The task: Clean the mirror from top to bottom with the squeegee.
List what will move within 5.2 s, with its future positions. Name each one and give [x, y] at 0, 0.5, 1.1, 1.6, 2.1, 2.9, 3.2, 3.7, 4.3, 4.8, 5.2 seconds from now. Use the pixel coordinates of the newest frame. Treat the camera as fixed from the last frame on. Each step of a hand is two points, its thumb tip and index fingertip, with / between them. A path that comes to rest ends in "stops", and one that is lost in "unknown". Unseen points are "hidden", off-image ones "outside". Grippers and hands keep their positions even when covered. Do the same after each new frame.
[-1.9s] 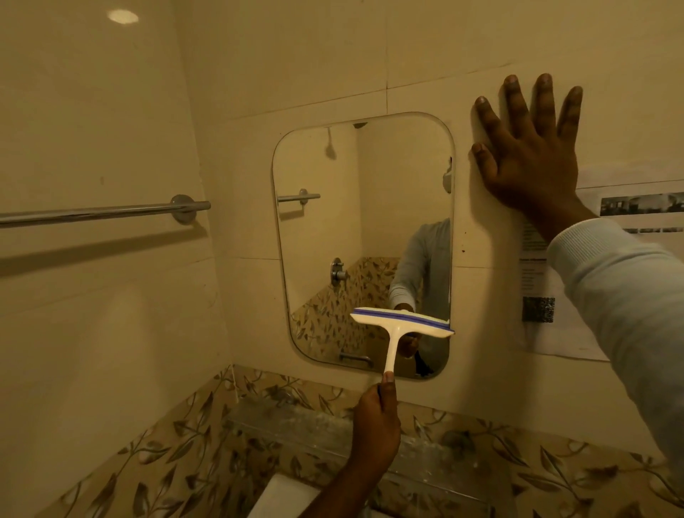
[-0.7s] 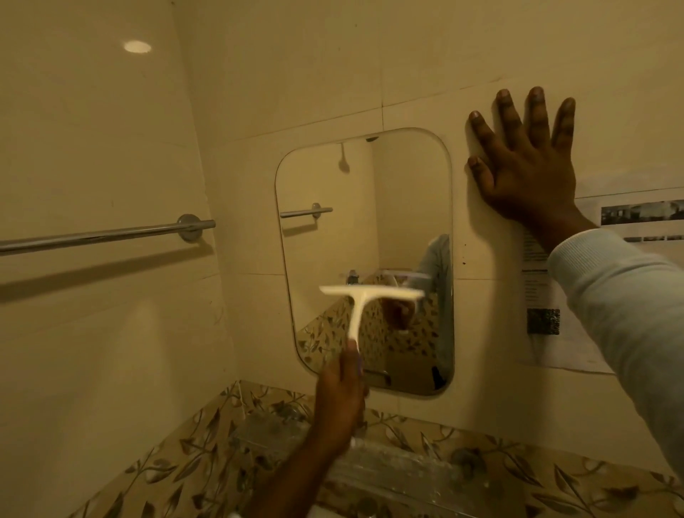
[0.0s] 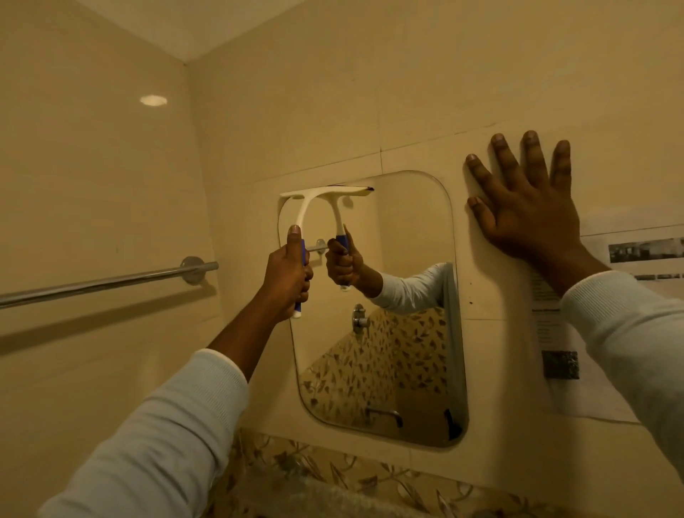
white and blue squeegee: [301, 214] [305, 218] [299, 241] [297, 280] [296, 326] [297, 443] [298, 450] [320, 256] [338, 252] [345, 309] [350, 326]
left hand: [295, 226]/[309, 260] [300, 235]/[312, 267] [293, 257]/[304, 291] [293, 294]/[301, 330] [291, 340]/[298, 376] [287, 452]/[295, 489] [288, 461]/[297, 503] [313, 272]/[327, 310] [334, 267]/[344, 307] [342, 324]/[354, 363] [347, 343]/[358, 381]

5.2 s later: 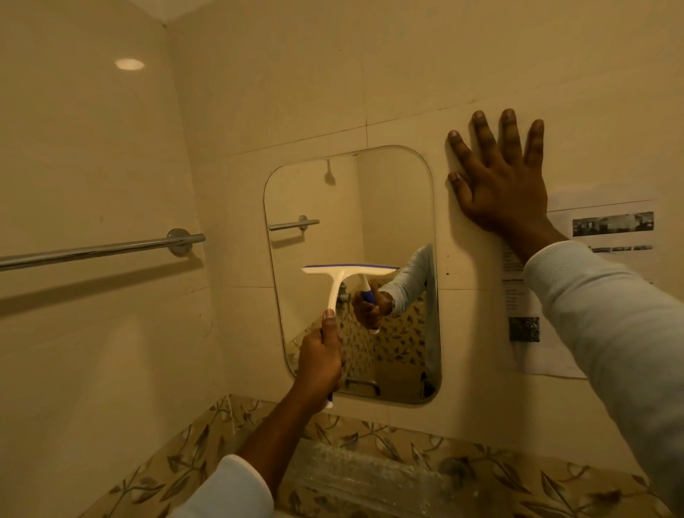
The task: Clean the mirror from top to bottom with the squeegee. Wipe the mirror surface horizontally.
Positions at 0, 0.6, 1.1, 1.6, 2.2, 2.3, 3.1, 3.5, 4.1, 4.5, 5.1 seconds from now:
white and blue squeegee: [333, 294] [340, 332] [344, 366] [350, 417] [351, 441] [336, 431] [347, 196] [393, 193] [377, 194] [336, 199] [283, 212]
left hand: [331, 309]/[341, 345] [335, 350]/[343, 384] [341, 384]/[351, 419] [345, 430]/[362, 466] [342, 465]/[357, 478] [330, 459]/[354, 481] [325, 183]/[304, 221] [366, 170]/[346, 200] [348, 175]/[335, 204] [306, 182]/[297, 210] [255, 195]/[243, 225]
right hand: [452, 173]/[460, 126] [453, 172]/[461, 125] [452, 172]/[460, 125] [452, 172]/[460, 125] [453, 175]/[463, 126] [456, 174]/[465, 124] [497, 160]/[511, 118] [492, 162]/[516, 115] stops

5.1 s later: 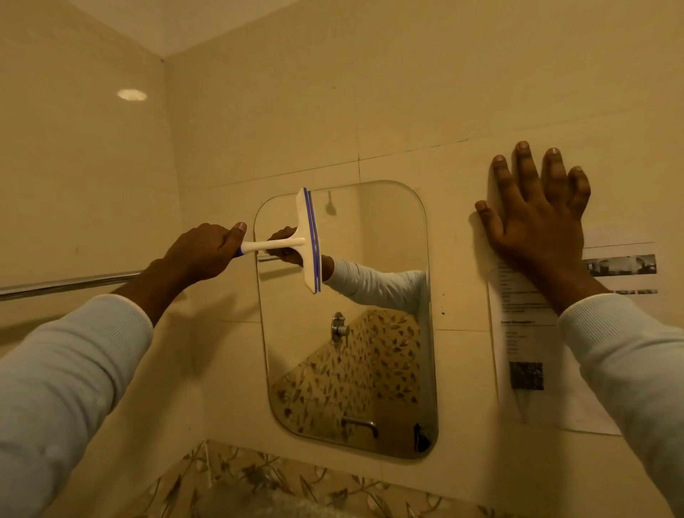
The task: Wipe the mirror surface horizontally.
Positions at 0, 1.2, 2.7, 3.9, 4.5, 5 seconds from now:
white and blue squeegee: [271, 245] [225, 258] [355, 282] [243, 298] [215, 306] [311, 327]
left hand: [243, 227]/[229, 258] [198, 249]/[183, 258] [324, 266]/[307, 284] [212, 293]/[201, 300] [191, 301]/[189, 294] [280, 315]/[267, 344]

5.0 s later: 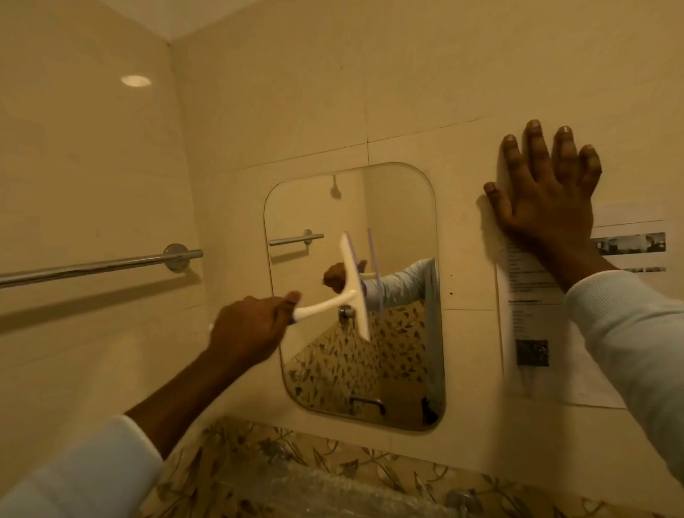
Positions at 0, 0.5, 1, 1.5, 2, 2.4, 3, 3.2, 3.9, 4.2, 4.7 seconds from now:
white and blue squeegee: [323, 307] [411, 327] [388, 324] [347, 325] [314, 327] [287, 328] [257, 329] [243, 329] [381, 361] [416, 371] [383, 367]
left hand: [294, 295]/[281, 323] [384, 313]/[363, 334] [362, 307]/[344, 331] [320, 310]/[305, 333] [290, 316]/[274, 338] [262, 323]/[249, 333] [233, 334]/[236, 311] [218, 335]/[222, 309] [347, 342]/[343, 350] [387, 350]/[369, 364] [355, 343]/[347, 359]

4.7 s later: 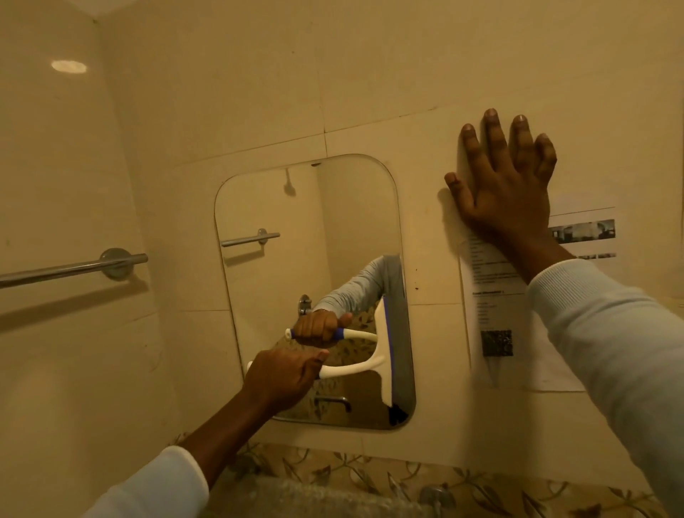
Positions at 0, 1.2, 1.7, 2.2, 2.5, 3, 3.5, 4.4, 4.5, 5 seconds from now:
white and blue squeegee: [351, 370] [218, 375] [194, 376] [361, 408] [374, 406] [312, 418] [249, 416] [209, 421] [206, 421] [242, 321]
left hand: [320, 347]/[314, 364] [173, 406]/[181, 378] [166, 373]/[156, 392] [327, 397]/[322, 400] [343, 400]/[332, 398] [283, 402]/[277, 410] [225, 407]/[220, 412] [171, 429]/[170, 444] [168, 431]/[165, 441] [246, 353]/[266, 364]
right hand: [454, 174]/[477, 123] [452, 173]/[478, 122] [452, 173]/[477, 122] [450, 172]/[474, 121] [450, 170]/[476, 120] [450, 172]/[477, 124] [449, 172]/[476, 121] [442, 191]/[474, 133] [442, 193]/[475, 135] [310, 312]/[319, 311]

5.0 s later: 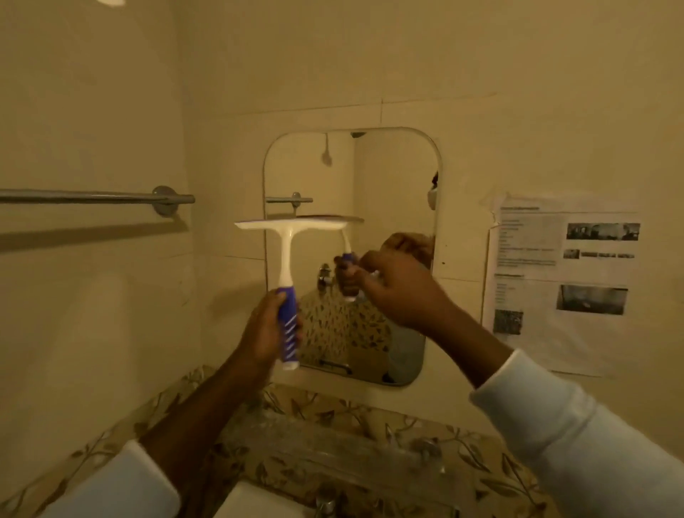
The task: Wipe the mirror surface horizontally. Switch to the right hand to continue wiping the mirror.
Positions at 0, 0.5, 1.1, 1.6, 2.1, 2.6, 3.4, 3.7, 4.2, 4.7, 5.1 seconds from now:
white and blue squeegee: [285, 267] [292, 225] [278, 185] [274, 184] [315, 168] [369, 167] [476, 198] [376, 230] [292, 238] [288, 237] [345, 238]
left hand: [286, 295]/[302, 308] [313, 266]/[313, 253] [269, 325]/[257, 253] [280, 320]/[263, 256] stops
right hand: [352, 266]/[356, 268] [331, 258]/[327, 240] [309, 195]/[310, 185] [308, 196]/[300, 171] [356, 182]/[344, 148] [416, 181]/[407, 145] [537, 239]/[535, 197] [425, 266]/[419, 230] [345, 269]/[324, 235] [328, 258]/[307, 221] [389, 259]/[367, 218]

